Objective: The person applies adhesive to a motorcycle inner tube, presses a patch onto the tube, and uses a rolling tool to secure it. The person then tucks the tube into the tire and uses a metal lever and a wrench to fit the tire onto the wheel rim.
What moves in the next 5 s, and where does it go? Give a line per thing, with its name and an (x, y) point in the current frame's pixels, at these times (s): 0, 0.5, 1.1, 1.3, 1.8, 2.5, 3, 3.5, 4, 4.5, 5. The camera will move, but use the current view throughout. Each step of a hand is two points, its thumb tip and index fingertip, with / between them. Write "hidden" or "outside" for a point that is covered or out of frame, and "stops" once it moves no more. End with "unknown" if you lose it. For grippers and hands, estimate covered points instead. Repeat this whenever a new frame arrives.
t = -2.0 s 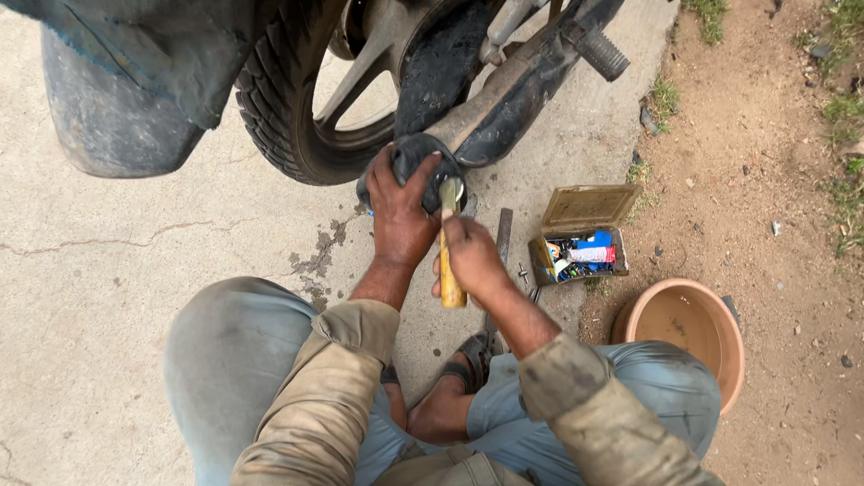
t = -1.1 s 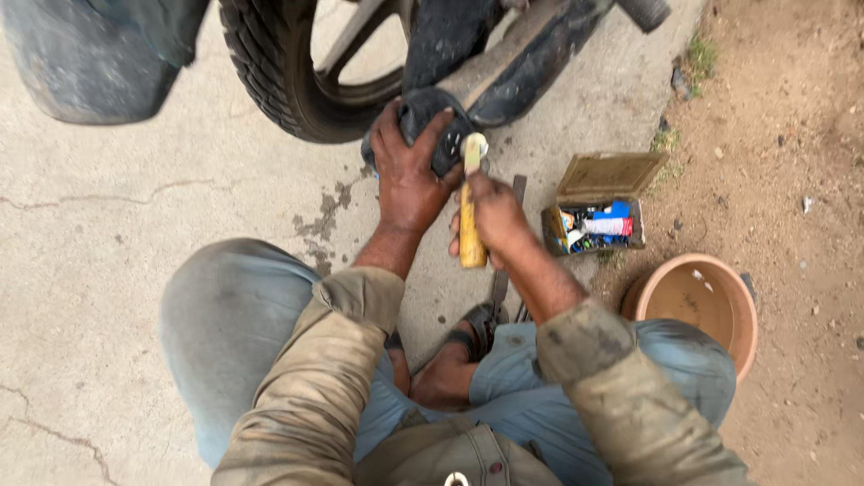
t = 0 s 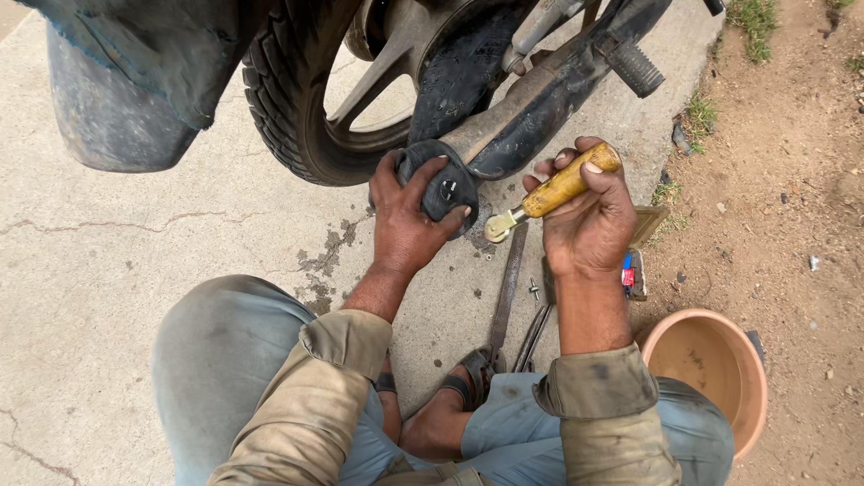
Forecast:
roller tool with yellow wooden handle: (553, 192) (496, 138) (492, 124) (488, 136) (491, 141) (482, 108) (492, 119) (480, 115) (481, 115) (472, 114) (472, 122)
right hand: (584, 168)/(585, 144) (502, 80)/(507, 78) (490, 57)/(506, 52) (488, 70)/(508, 60) (491, 70)/(509, 59) (474, 59)/(488, 51) (488, 71)/(499, 66) (478, 68)/(489, 65) (475, 67)/(486, 59) (471, 63)/(485, 52) (465, 67)/(481, 54)

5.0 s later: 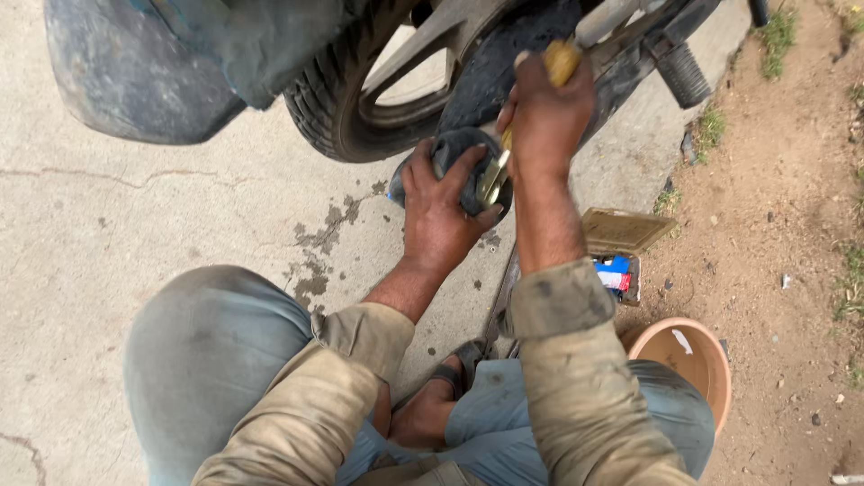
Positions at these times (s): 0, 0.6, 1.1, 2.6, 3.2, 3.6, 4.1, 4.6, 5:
roller tool with yellow wooden handle: (522, 124) (508, 121) (519, 101) (530, 135) (535, 111) (546, 134) (551, 151) (545, 121) (548, 112)
right hand: (530, 63)/(546, 50) (502, 53)/(514, 43) (505, 48)/(521, 43) (528, 82)/(540, 84) (540, 58)/(555, 49) (568, 71)/(578, 64) (578, 90)/(589, 84) (571, 68)/(593, 64) (578, 66)/(597, 65)

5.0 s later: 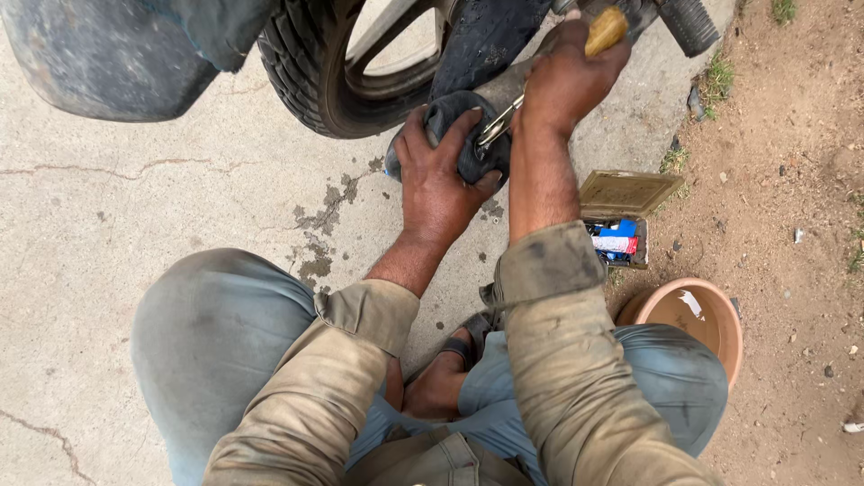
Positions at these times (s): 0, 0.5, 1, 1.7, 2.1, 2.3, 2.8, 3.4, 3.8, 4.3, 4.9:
roller tool with yellow wooden handle: (547, 81) (557, 91) (569, 100) (571, 104) (573, 107) (559, 113) (561, 108) (563, 134) (615, 219) (627, 258) hidden
black rubber inner tube: (464, 135) (467, 140) (469, 134) (471, 134) (471, 136) (468, 133) (469, 135) (471, 142) (473, 146) stops
small metal tool box with hinged lid: (617, 229) (617, 229) (617, 229) (617, 229) (617, 229) (617, 229) (617, 229) (617, 229) (617, 229) (617, 229) (631, 260)
right hand: (575, 30)/(596, 27) (590, 46)/(610, 40) (603, 56)/(623, 52) (602, 64)/(626, 58) (595, 64)/(616, 55) (591, 54)/(602, 50) (591, 66)/(597, 63) (601, 76)/(600, 71) (598, 227)/(612, 201) (579, 267)/(580, 246) (590, 212)/(590, 217)

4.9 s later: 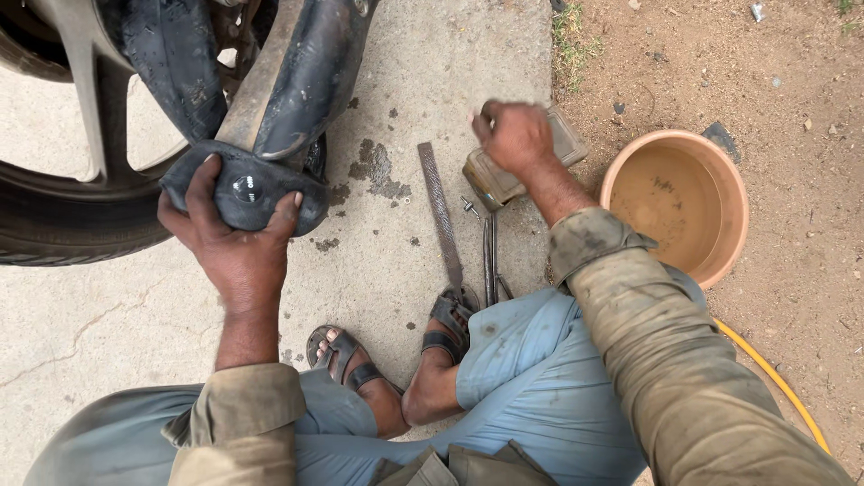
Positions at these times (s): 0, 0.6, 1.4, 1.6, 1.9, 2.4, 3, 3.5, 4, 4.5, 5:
black rubber inner tube: (247, 190) (231, 202) (224, 206) (225, 202) (204, 203) (214, 206) (215, 204) (211, 207) (206, 210) (208, 212) (211, 206)
long steel tire lever: (489, 261) (490, 256) (438, 279) (314, 293) (175, 288) (341, 247) (321, 246) (331, 216) (368, 232) (358, 243) (298, 202)
left hand: (297, 204)/(215, 166) (286, 212)/(189, 173) (281, 221)/(186, 179) (285, 226)/(194, 181) (276, 225)/(182, 179) (277, 226)/(187, 183) (278, 227)/(186, 184) (274, 227)/(180, 183) (270, 230)/(178, 187) (266, 227)/(174, 189) (272, 225)/(181, 184)
right hand: (471, 130)/(481, 133) (488, 239)/(496, 236) (386, 152)/(413, 203) (310, 181)/(346, 238) (174, 177)/(244, 218) (269, 177)/(266, 178) (248, 176)/(236, 184) (252, 174)/(242, 189) (284, 186)/(265, 194) (283, 192)/(269, 204) (234, 177)/(226, 188)

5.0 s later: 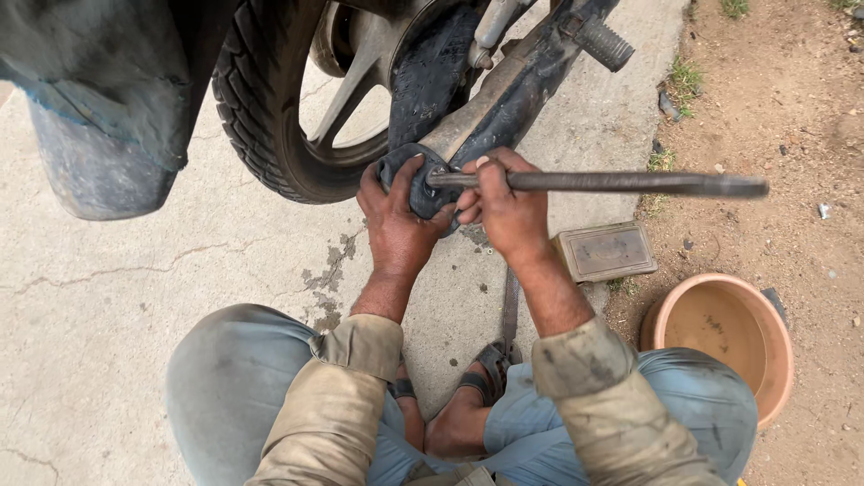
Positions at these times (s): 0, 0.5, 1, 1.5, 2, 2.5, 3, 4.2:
black rubber inner tube: (424, 182) (428, 189) (439, 198) (451, 197) (428, 334) (319, 358) (570, 364) (564, 140)
long steel tire lever: (598, 182) (636, 165) (636, 190) (560, 313) (552, 313) stops
left hand: (451, 213)/(418, 159) (452, 216)/(415, 163) (445, 219)/(414, 177) (410, 183)/(424, 167) (393, 373)/(388, 362) (303, 447)/(269, 405) outside/(653, 473) (736, 70)/(710, 88)
right hand: (488, 166)/(469, 171) (506, 151)/(485, 161) (546, 184)/(529, 201) (547, 313)/(551, 326) (479, 274)/(470, 275) (390, 290)/(378, 271) (603, 324)/(550, 233) (524, 310)/(531, 298)

